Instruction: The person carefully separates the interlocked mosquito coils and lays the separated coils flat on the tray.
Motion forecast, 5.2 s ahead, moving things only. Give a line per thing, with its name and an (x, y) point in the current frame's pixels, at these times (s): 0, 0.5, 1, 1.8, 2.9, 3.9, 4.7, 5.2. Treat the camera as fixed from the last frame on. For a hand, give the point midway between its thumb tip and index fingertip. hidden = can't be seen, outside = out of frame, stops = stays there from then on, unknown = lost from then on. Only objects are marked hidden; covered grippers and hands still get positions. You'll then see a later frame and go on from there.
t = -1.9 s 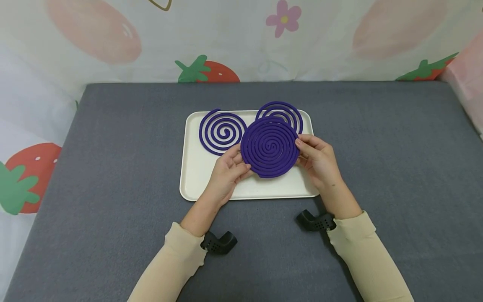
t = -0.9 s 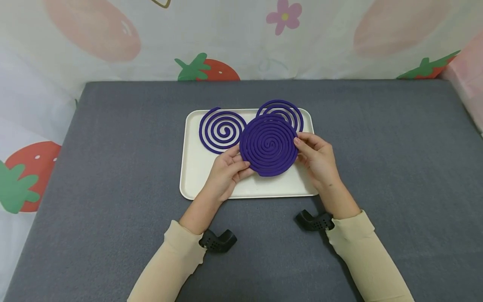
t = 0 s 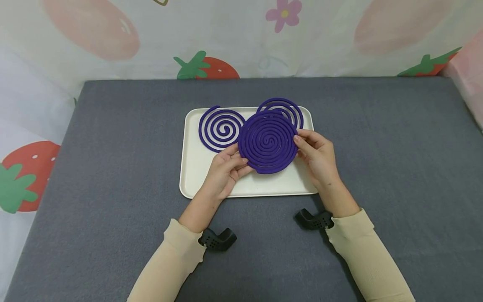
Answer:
purple spiral mosquito coil: (268, 142) (270, 141) (269, 140) (267, 146) (268, 147) (273, 149) stops
purple spiral mosquito coil: (269, 142) (271, 141) (270, 140) (269, 146) (269, 147) (275, 150) (278, 151) (274, 151)
left hand: (244, 150) (247, 150) (246, 149) (241, 145) (242, 146) (248, 149) (252, 153) (253, 154)
right hand: (288, 136) (290, 134) (291, 134) (288, 137) (287, 138) (275, 142) (276, 141) (274, 145)

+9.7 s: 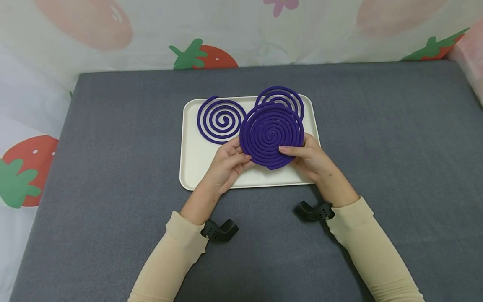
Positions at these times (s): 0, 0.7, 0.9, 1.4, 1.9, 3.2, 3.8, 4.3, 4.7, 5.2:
purple spiral mosquito coil: (271, 135) (271, 133) (271, 134) (273, 133) (272, 133) (271, 129) (267, 133) (266, 135) (263, 140) (261, 137)
right hand: (273, 143) (273, 141) (273, 141) (274, 139) (276, 136) (278, 131) (277, 133) (276, 134) (272, 137) (279, 132)

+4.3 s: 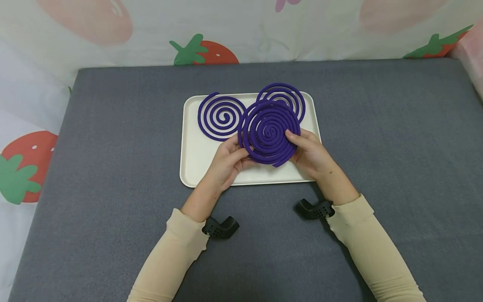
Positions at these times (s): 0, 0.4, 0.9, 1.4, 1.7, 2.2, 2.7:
purple spiral mosquito coil: (267, 133) (264, 137) (262, 135) (260, 134) (260, 134) (257, 135) (253, 132)

